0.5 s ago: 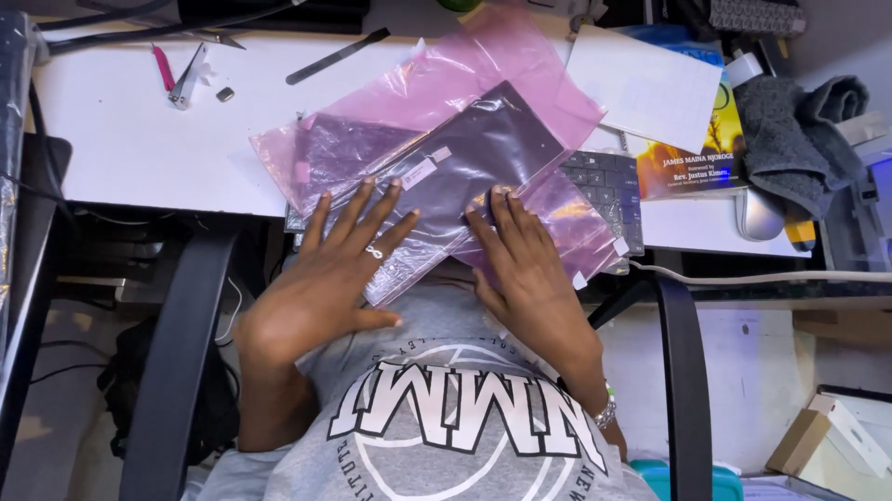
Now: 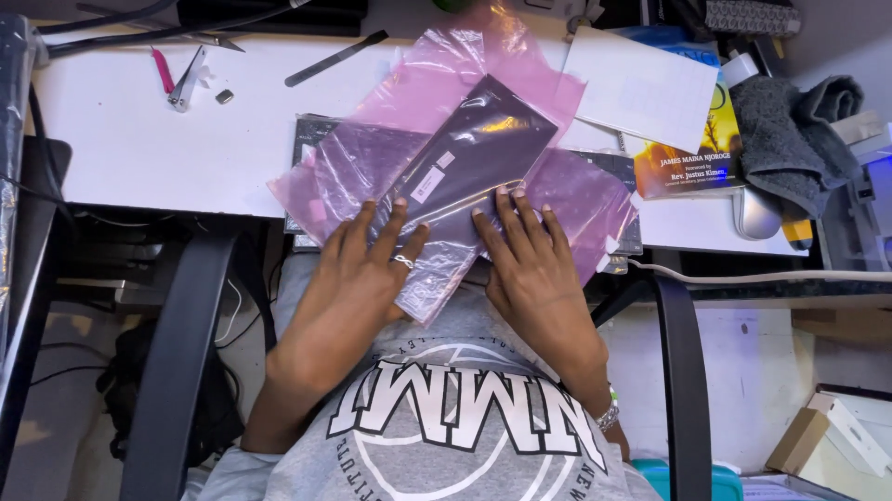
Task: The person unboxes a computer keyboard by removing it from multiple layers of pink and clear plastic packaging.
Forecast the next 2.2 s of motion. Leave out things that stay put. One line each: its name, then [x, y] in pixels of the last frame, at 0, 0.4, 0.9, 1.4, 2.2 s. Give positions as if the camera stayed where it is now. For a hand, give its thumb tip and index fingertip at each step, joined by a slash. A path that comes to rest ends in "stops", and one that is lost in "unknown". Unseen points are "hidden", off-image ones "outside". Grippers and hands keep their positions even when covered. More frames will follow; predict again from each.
black keyboard in loose pink plastic bag: [453, 174] [470, 180] [464, 178] [466, 180] [460, 187]
second keyboard wrapped in pink plastic: [574, 202] [574, 182] stops
left hand: [404, 323]/[425, 222] [479, 337]/[474, 247] [372, 172]/[353, 147] [369, 170]/[359, 177] [387, 201]/[392, 210]
right hand: [492, 267]/[477, 211] [536, 268]/[500, 200] [523, 274]/[506, 203] [522, 277]/[512, 217] [532, 285]/[513, 219]

